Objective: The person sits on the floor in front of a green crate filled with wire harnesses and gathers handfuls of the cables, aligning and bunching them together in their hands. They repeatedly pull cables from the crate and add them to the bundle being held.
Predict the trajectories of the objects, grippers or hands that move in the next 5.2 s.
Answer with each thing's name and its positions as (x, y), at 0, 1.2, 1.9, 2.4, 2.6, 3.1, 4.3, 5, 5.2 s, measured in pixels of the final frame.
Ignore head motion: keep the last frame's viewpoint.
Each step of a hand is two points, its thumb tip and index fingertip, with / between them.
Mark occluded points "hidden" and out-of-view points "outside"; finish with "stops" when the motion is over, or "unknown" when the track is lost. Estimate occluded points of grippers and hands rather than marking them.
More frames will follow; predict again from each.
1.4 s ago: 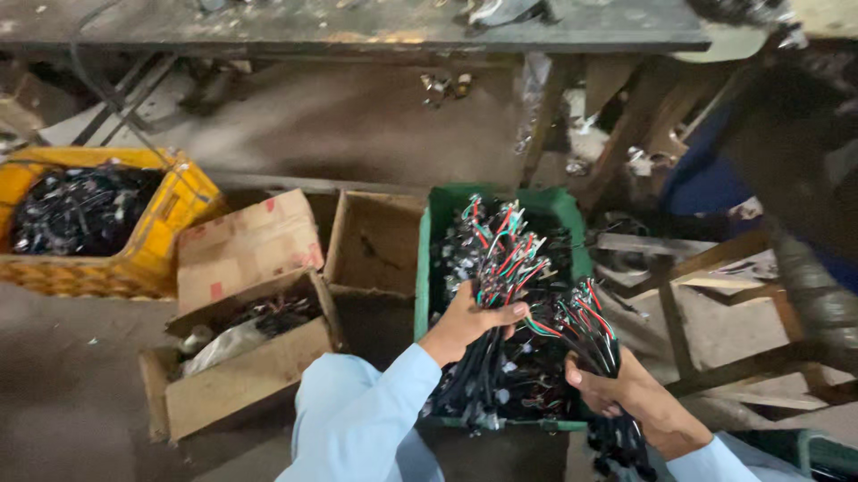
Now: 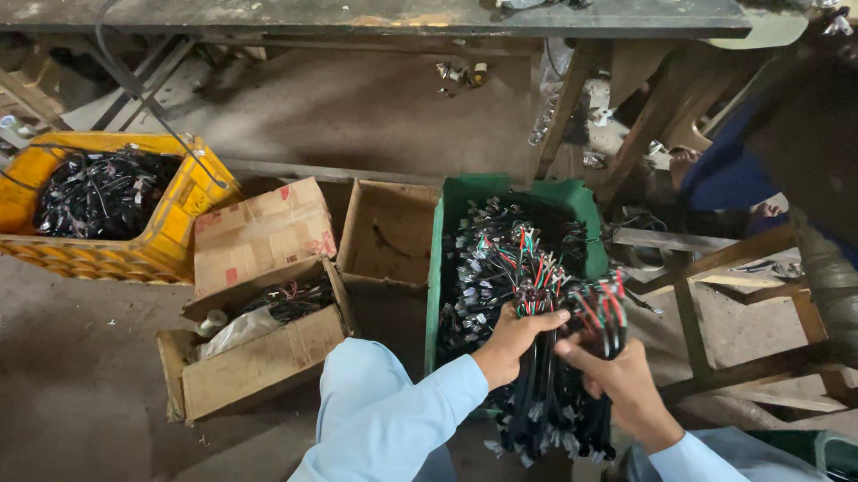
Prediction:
bundle of black wire harnesses: (536, 345) (530, 336) (524, 335) (523, 323) (526, 329) (536, 336) (490, 289) (519, 309) (508, 302)
bundle of black wire harnesses: (601, 355) (696, 337) (647, 353) (615, 375) (617, 371) (594, 364) (631, 363) (632, 347) (623, 349)
left hand: (563, 315)/(562, 313) (563, 331)/(555, 323) (556, 305)/(558, 302) (563, 314)/(558, 316) (551, 295)/(556, 305) (560, 308)/(560, 313) (528, 285)/(518, 281) (543, 318)/(537, 311) (543, 310)/(539, 293)
right hand: (565, 348)/(574, 347) (683, 302)/(684, 311) (613, 334)/(613, 343) (581, 353)/(592, 361) (594, 333)/(606, 360) (551, 353)/(567, 362) (614, 334)/(609, 354) (615, 317)/(612, 340) (608, 318)/(599, 344)

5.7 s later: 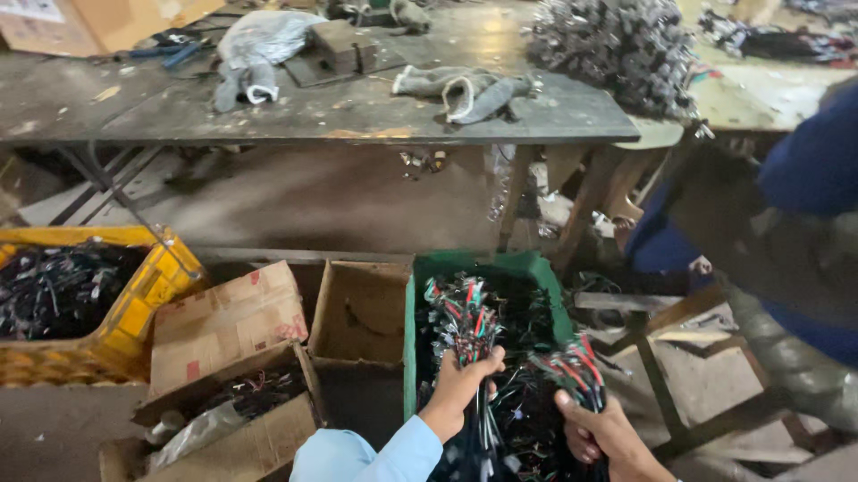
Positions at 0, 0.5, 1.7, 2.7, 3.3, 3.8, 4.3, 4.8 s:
bundle of black wire harnesses: (475, 378) (509, 388) (473, 348) (488, 409) (498, 402) (506, 401) (500, 385) (482, 354)
bundle of black wire harnesses: (587, 408) (576, 413) (594, 442) (600, 424) (535, 414) (552, 411) (588, 402) (587, 417)
left hand: (502, 356)/(498, 358) (540, 378)/(533, 375) (511, 354)/(504, 341) (499, 351)/(494, 360) (510, 352)/(508, 364) (506, 343)/(531, 364) (526, 349)/(516, 348) (526, 364)/(510, 345)
right hand: (561, 399)/(570, 411) (541, 404)/(545, 398) (563, 434)/(564, 429) (582, 391)/(589, 416) (512, 425)/(536, 400) (532, 408)/(551, 398) (558, 395)/(569, 398) (552, 424)/(564, 415)

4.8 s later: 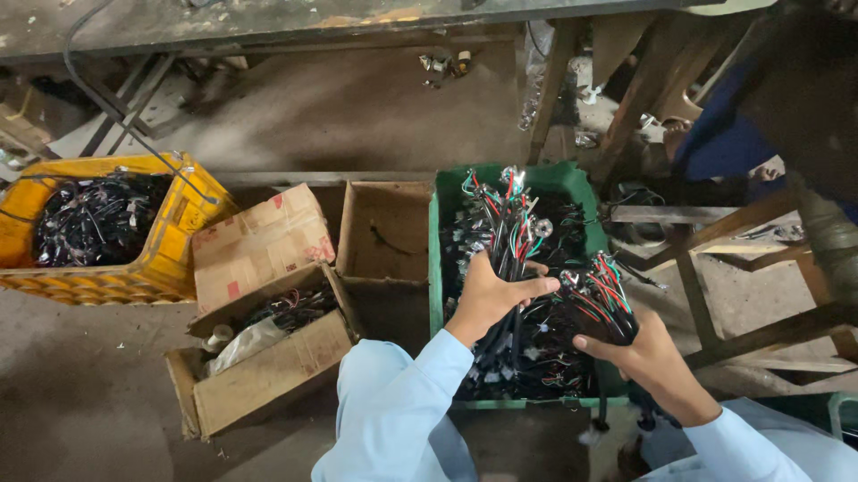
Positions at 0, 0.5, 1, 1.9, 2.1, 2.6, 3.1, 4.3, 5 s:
bundle of black wire harnesses: (507, 274) (518, 277) (512, 285) (520, 310) (517, 326) (501, 300) (499, 300) (491, 292) (484, 269)
bundle of black wire harnesses: (617, 335) (635, 339) (619, 348) (617, 344) (616, 342) (637, 335) (557, 324) (627, 338) (632, 343)
left hand: (555, 284)/(537, 265) (545, 299)/(536, 264) (553, 297)/(538, 262) (559, 299)/(550, 296) (537, 280)/(528, 286) (510, 253)/(499, 261) (517, 255)/(497, 256) (518, 271)/(511, 270) (523, 250)/(504, 237)
right hand: (579, 342)/(592, 333) (593, 332)/(605, 341) (585, 344)/(598, 354) (590, 312)/(592, 327) (594, 309)/(598, 322) (630, 280)/(631, 296) (530, 345)/(552, 324) (596, 334)/(592, 318) (598, 348)/(597, 334)

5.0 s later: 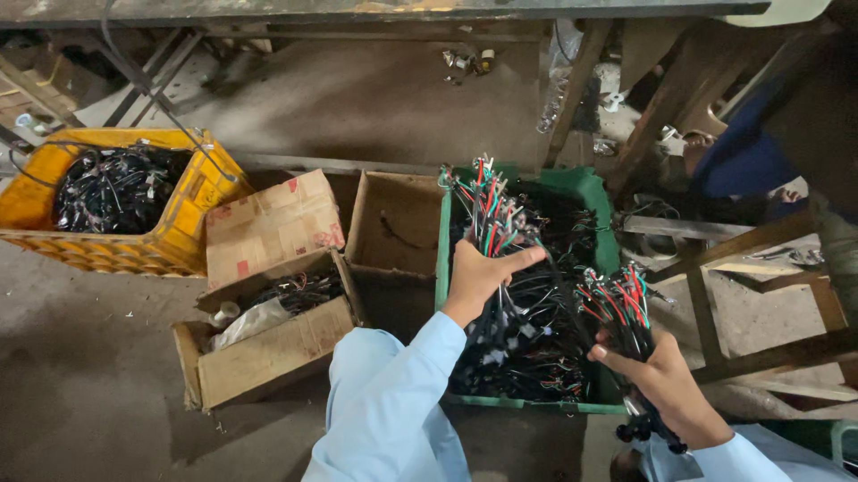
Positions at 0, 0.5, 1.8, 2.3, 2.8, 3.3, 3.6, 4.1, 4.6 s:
bundle of black wire harnesses: (493, 265) (492, 259) (532, 311) (522, 323) (519, 310) (521, 312) (519, 294) (499, 280) (501, 285)
bundle of black wire harnesses: (635, 351) (614, 359) (614, 358) (637, 355) (596, 342) (578, 324) (596, 315) (604, 333) (608, 328)
left hand: (535, 249)/(516, 235) (532, 249)/(520, 246) (565, 283)/(560, 292) (535, 285)/(536, 294) (540, 274)/(534, 281) (546, 286)/(539, 276) (554, 276)/(542, 276) (535, 259)/(528, 259) (531, 286)/(525, 276)
right hand: (601, 353)/(601, 339) (586, 358)/(592, 358) (593, 319)/(599, 325) (617, 301)/(617, 311) (575, 305)/(589, 310) (537, 322)/(549, 321) (560, 311)/(568, 315) (574, 331)/(579, 336) (578, 330)/(588, 341)

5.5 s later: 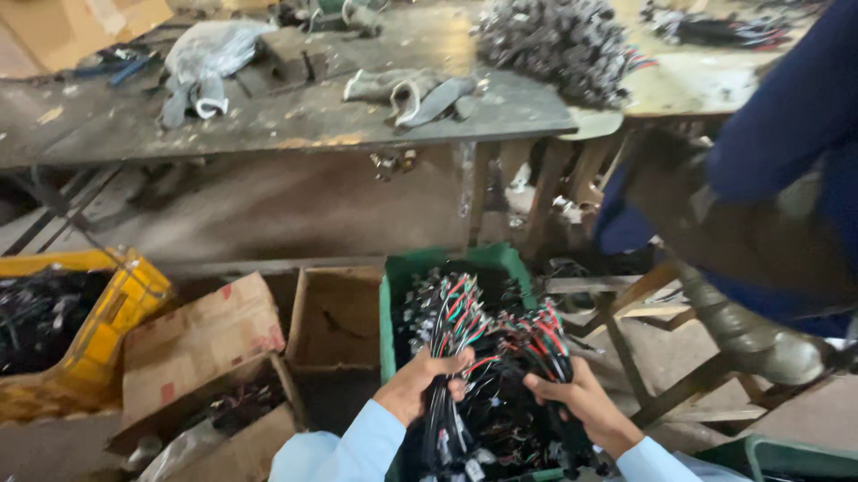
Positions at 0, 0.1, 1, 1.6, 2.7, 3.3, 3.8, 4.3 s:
bundle of black wire harnesses: (442, 375) (446, 378) (451, 373) (471, 379) (432, 366) (446, 371) (455, 378) (460, 389)
bundle of black wire harnesses: (558, 382) (557, 384) (547, 398) (530, 406) (557, 404) (588, 393) (549, 425) (552, 408)
left hand: (468, 356)/(469, 353) (468, 358)/(466, 354) (480, 357)/(476, 350) (489, 358)/(483, 349) (465, 355)/(457, 346) (459, 388)/(469, 375) (480, 377)/(483, 368) (472, 355)/(472, 355)
right hand: (528, 379)/(540, 381) (527, 377)/(538, 381) (522, 385)/(537, 400) (496, 395)/(505, 389) (523, 412)/(532, 408) (561, 397)/(560, 378) (520, 423)/(519, 416) (521, 385)/(537, 394)

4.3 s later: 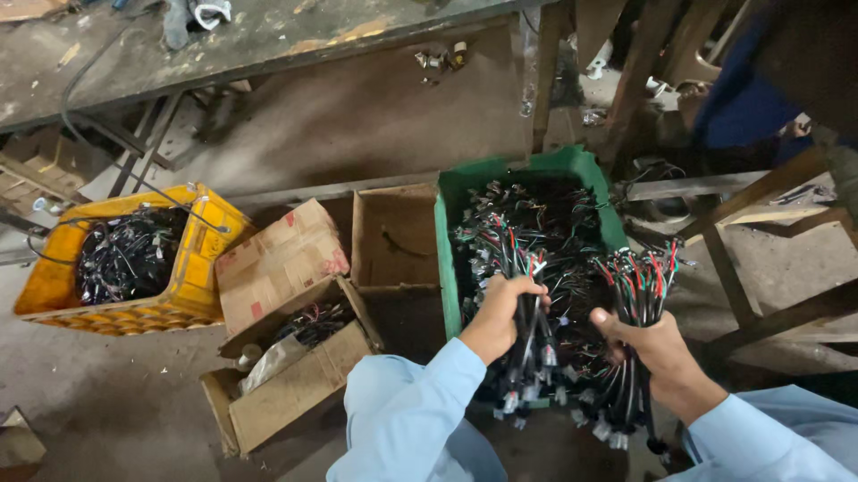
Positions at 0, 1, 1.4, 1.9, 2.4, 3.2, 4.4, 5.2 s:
bundle of black wire harnesses: (524, 319) (482, 292) (488, 289) (487, 287) (496, 299) (514, 305) (552, 325) (553, 328)
bundle of black wire harnesses: (633, 341) (633, 346) (614, 319) (630, 321) (620, 328) (631, 342) (609, 334) (606, 330)
left hand: (537, 283)/(537, 282) (505, 258)/(503, 265) (522, 285)/(518, 282) (522, 298)/(514, 287) (527, 314)/(517, 307) (556, 290)/(545, 293) (556, 299)/(552, 291) (565, 317)/(565, 291)
right hand: (596, 316)/(614, 325) (595, 352)/(596, 331) (590, 356)/(593, 330) (597, 346)/(613, 332) (608, 363)/(621, 326) (594, 350)/(606, 338) (568, 313)/(570, 303) (578, 322)/(584, 316)

